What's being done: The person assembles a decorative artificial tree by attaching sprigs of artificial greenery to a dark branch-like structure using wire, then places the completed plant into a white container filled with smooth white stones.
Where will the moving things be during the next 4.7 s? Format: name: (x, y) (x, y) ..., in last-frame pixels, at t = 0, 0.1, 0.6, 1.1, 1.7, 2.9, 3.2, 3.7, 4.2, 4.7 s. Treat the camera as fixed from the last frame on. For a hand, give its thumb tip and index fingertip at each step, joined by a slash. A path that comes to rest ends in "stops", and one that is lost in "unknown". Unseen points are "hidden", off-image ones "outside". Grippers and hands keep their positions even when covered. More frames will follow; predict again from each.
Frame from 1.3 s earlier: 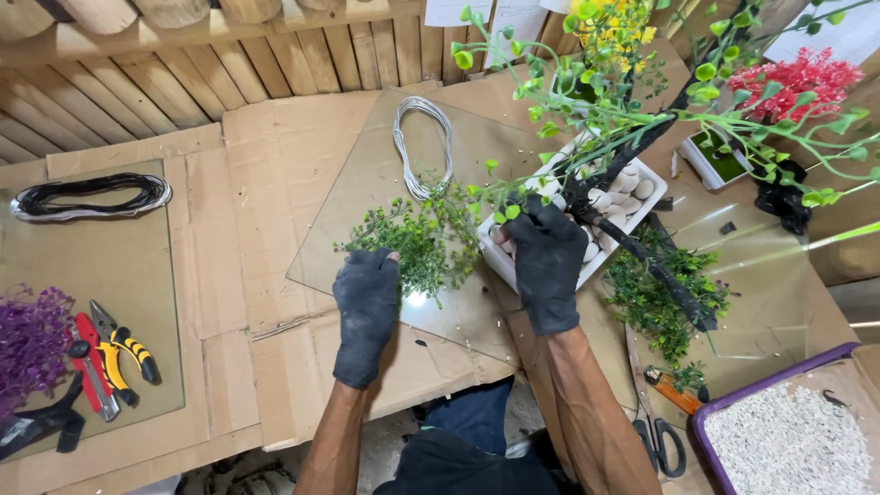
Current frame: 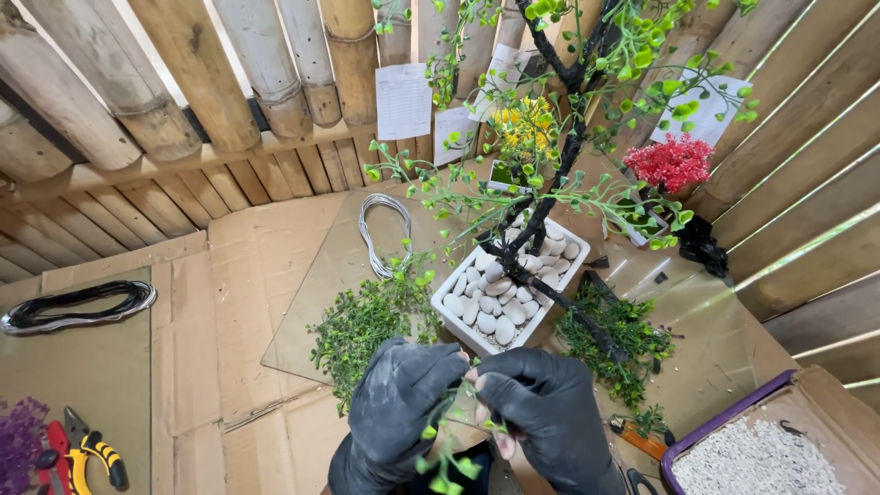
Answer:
green artificial sprig with round leaves: (448, 440) (392, 381) (388, 310) (418, 377) (415, 370) (455, 372) (477, 351) (482, 344) (474, 320) (476, 319)
left hand: (455, 381)/(463, 364) (447, 360)/(452, 353) (451, 325)/(457, 342) (472, 370)/(459, 333) (459, 351)/(452, 315) (472, 332)/(388, 343) (473, 304)/(443, 344) (480, 313)/(439, 343) (444, 251)/(464, 245) (475, 248)/(485, 250)
right hand: (486, 376)/(475, 369) (512, 355)/(489, 349) (474, 356)/(484, 335) (494, 330)/(484, 323) (489, 331)/(472, 327) (501, 292)/(490, 287) (498, 275)/(479, 268) (481, 275)/(472, 274) (489, 257)/(478, 263) (484, 259)/(478, 271)

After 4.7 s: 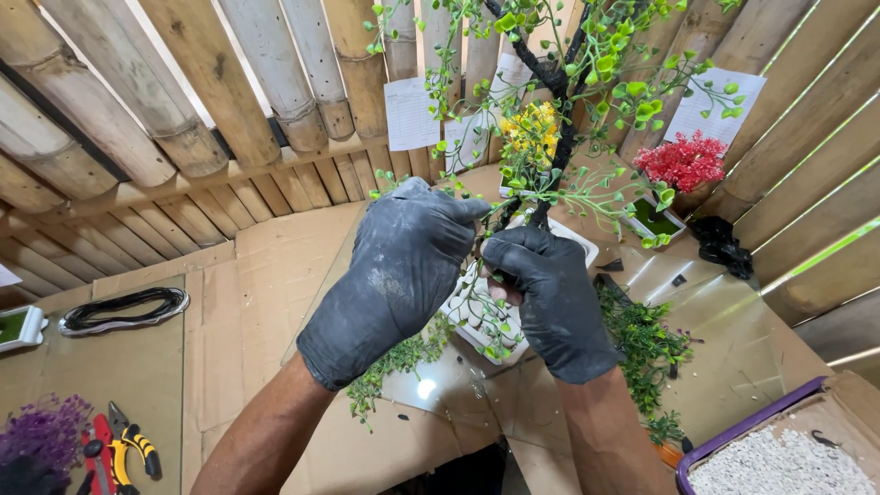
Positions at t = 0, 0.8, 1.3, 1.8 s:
left hand: (479, 234)/(489, 236) (480, 187)/(479, 192) (510, 196)/(512, 198) (483, 211)/(494, 220)
right hand: (491, 248)/(485, 259) (492, 241)/(483, 247) (497, 246)/(489, 256) (511, 254)/(503, 260)

